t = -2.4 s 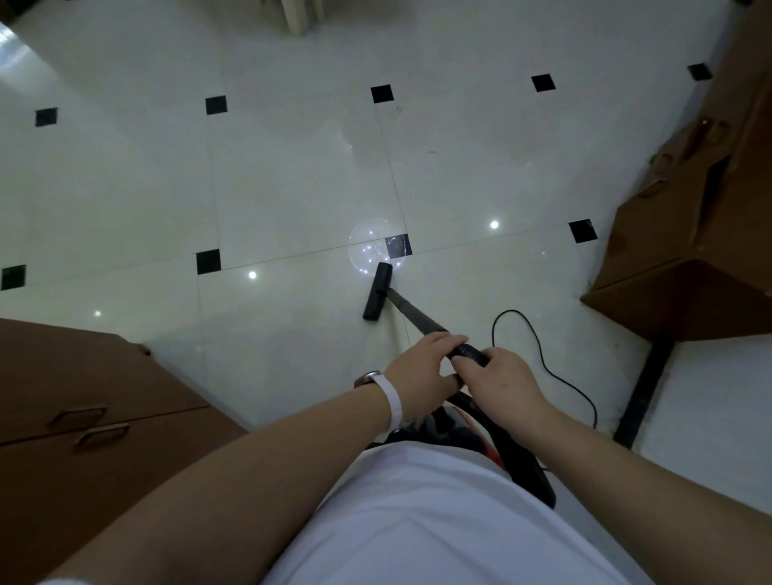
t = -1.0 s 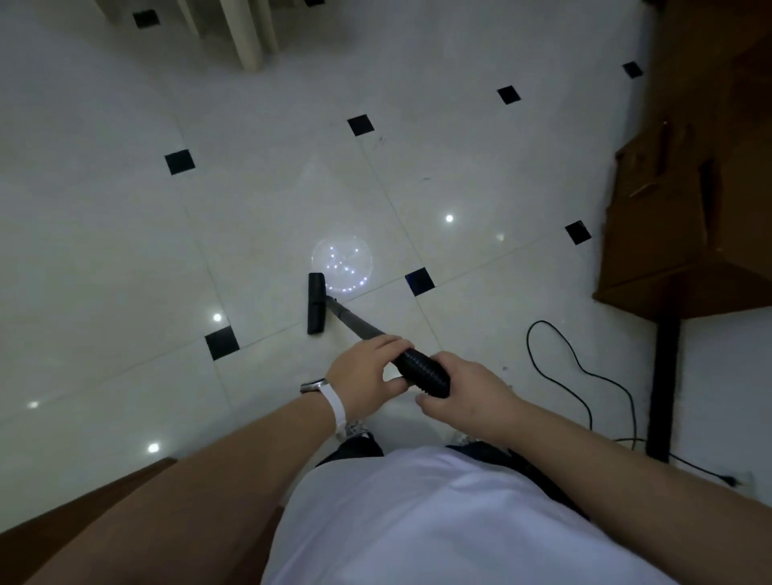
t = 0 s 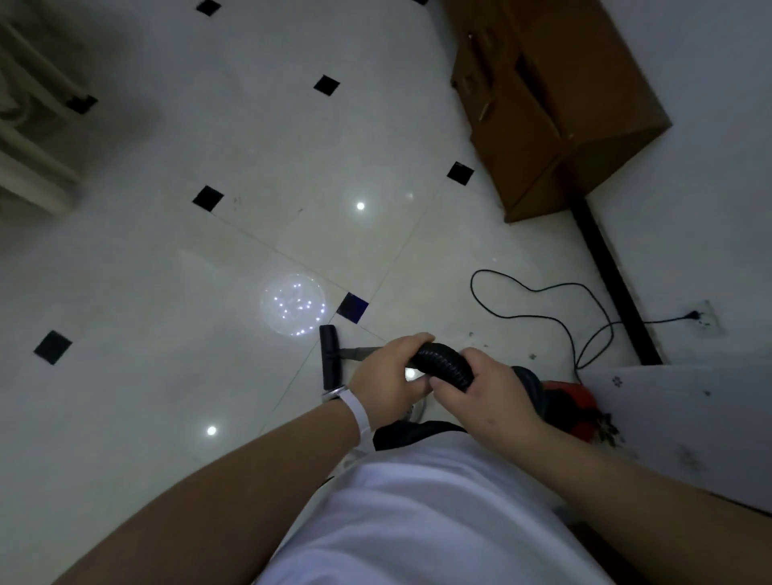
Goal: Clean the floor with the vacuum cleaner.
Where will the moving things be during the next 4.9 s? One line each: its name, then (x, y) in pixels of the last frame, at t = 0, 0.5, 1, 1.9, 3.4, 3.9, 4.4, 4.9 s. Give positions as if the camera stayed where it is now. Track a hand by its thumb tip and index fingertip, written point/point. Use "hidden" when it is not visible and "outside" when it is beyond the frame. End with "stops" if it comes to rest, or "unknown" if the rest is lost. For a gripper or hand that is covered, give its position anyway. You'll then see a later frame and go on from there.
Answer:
vacuum cleaner with black wand and hose: (364, 353) (496, 298) (504, 296) (532, 334) (394, 208) (326, 175) (362, 164) (501, 195)
left hand: (434, 376)/(432, 334) (502, 358)/(529, 329) (490, 351)/(521, 346) (496, 378)/(525, 378) (423, 262)/(432, 250) (361, 216)/(374, 209) (401, 207)/(410, 193) (518, 242)/(532, 233)
right hand: (432, 377)/(451, 381) (503, 359)/(522, 374) (486, 345)/(495, 369) (504, 375)/(512, 397) (433, 246)/(451, 246) (356, 192)/(378, 195) (399, 179)/(418, 184) (529, 220)/(547, 231)

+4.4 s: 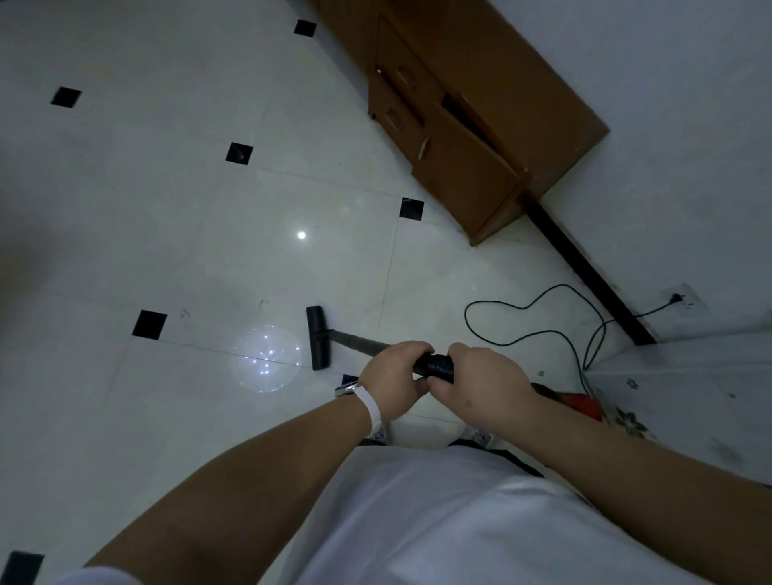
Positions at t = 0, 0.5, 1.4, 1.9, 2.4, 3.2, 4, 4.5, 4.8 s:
vacuum cleaner with black wand and hose: (370, 347) (537, 339) outside (754, 394) (719, 365) (744, 397) (658, 285) (638, 253) (617, 230)
left hand: (429, 377)/(432, 355) (571, 384)/(579, 365) outside outside (746, 425)/(752, 413) (753, 450)/(767, 442) (653, 335)/(672, 317) (651, 309)/(663, 293) (627, 280)/(642, 265)
right hand: (429, 371)/(452, 367) (591, 380)/(608, 378) outside outside outside outside (703, 319)/(705, 331) (684, 286)/(684, 298) (659, 259)/(664, 273)

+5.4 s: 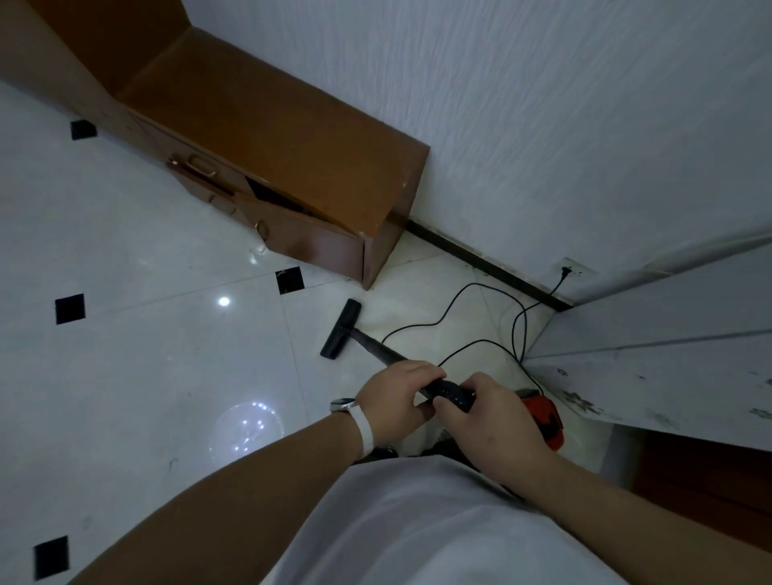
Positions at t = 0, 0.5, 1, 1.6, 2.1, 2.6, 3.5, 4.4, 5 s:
vacuum cleaner with black wand and hose: (388, 355) (421, 313) (447, 289) (387, 325) (284, 381) (152, 485) (62, 571) (138, 369) (226, 242)
left hand: (436, 401)/(443, 373) (466, 349)/(467, 326) (480, 321)/(477, 291) (437, 342)/(419, 314) (351, 386)/(324, 362) (233, 467)/(199, 449) (147, 518)/(105, 521) (217, 350)/(187, 340) (285, 258)/(263, 240)
right hand: (437, 394)/(456, 396) (470, 343)/(486, 341) (492, 307)/(502, 302) (441, 343)/(438, 316) (340, 395)/(340, 359) (206, 494)/(207, 460) (100, 555)/(102, 525) (188, 349)/(192, 328) (271, 245)/(276, 231)

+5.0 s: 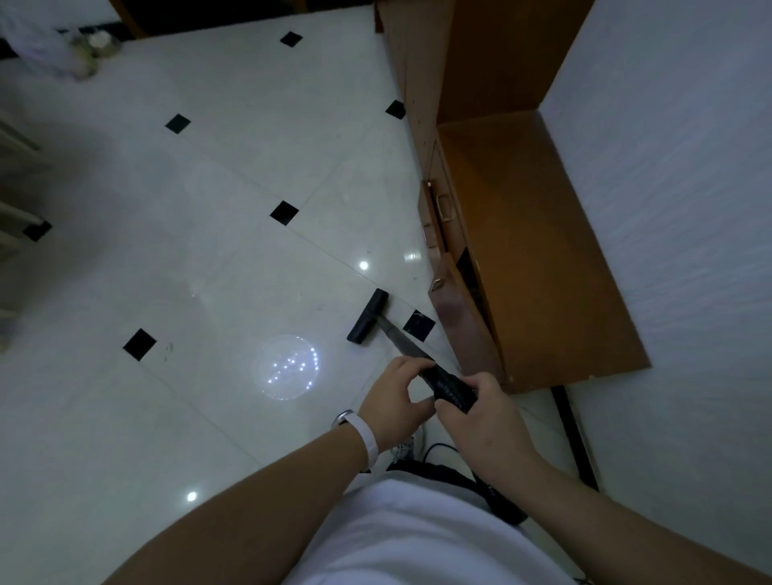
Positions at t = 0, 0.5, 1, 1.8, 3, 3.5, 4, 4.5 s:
vacuum cleaner with black wand and hose: (410, 349) (392, 336) (309, 298) (199, 256) (378, 252) (463, 256) (430, 219) (359, 175)
left hand: (438, 396)/(436, 363) (426, 382)/(424, 351) (345, 340)/(345, 312) (237, 289)/(236, 265) (405, 300)/(411, 273) (481, 305)/(491, 281) (442, 263)/(451, 238) (374, 216)/(380, 193)
right hand: (439, 400)/(454, 389) (421, 379)/(438, 369) (331, 335)/(350, 325) (216, 278)/(237, 270) (396, 284)/(414, 280) (486, 290)/(500, 289) (446, 241)/(461, 239) (367, 191)/(384, 190)

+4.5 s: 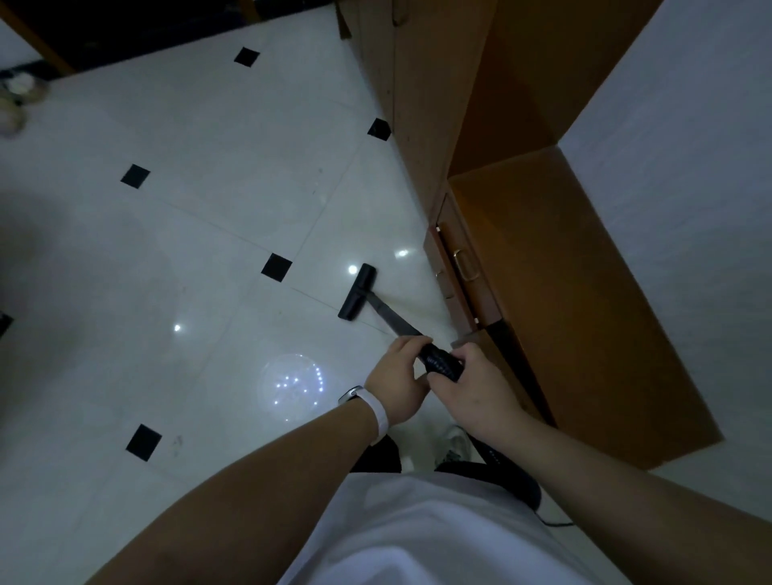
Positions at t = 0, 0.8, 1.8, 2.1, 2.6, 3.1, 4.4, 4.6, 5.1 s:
vacuum cleaner with black wand and hose: (405, 329) (252, 315) (347, 409) (378, 441) (306, 497) (150, 582) outside outside outside
left hand: (429, 373)/(429, 338) (296, 348)/(289, 317) (403, 433)/(390, 400) (428, 461)/(415, 428) (364, 501)/(338, 468) (220, 570)/(198, 536) outside/(49, 564) (59, 570)/(38, 543) (38, 531)/(14, 506)
right hand: (429, 370)/(446, 358) (279, 345)/(295, 328) (398, 450)/(407, 421) (431, 485)/(438, 454) (354, 528)/(359, 495) outside/(199, 570) outside outside/(26, 564) outside

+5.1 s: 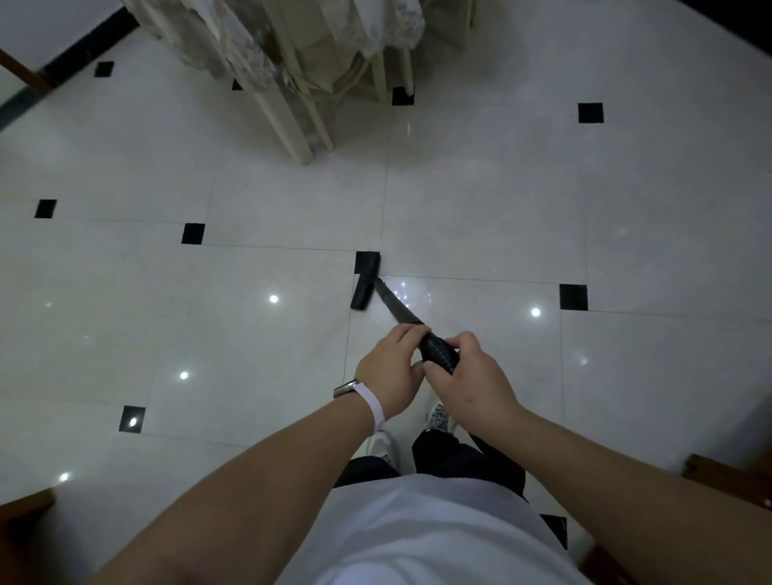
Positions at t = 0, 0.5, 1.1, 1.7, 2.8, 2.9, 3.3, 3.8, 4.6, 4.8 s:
vacuum cleaner with black wand and hose: (408, 317) (366, 309) (252, 293) (275, 267) (611, 384) (624, 391) (612, 366) (569, 257) (535, 129) (525, 109)
left hand: (421, 363)/(428, 327) (389, 350)/(391, 316) (283, 329)/(286, 298) (306, 305)/(315, 272) (587, 431)/(622, 409) (596, 437)/(632, 416) (597, 417)/(628, 397) (557, 307)/(584, 291) (528, 180)/(556, 165) (521, 158)/(547, 142)
right hand: (426, 360)/(443, 348) (388, 349)/(405, 333) (269, 326)/(288, 313) (287, 297)/(309, 287) (607, 443)/(632, 445) (620, 449)/(642, 451) (623, 425)/(642, 429) (572, 301)/(587, 309) (539, 159)/(555, 166) (530, 136)/(546, 141)

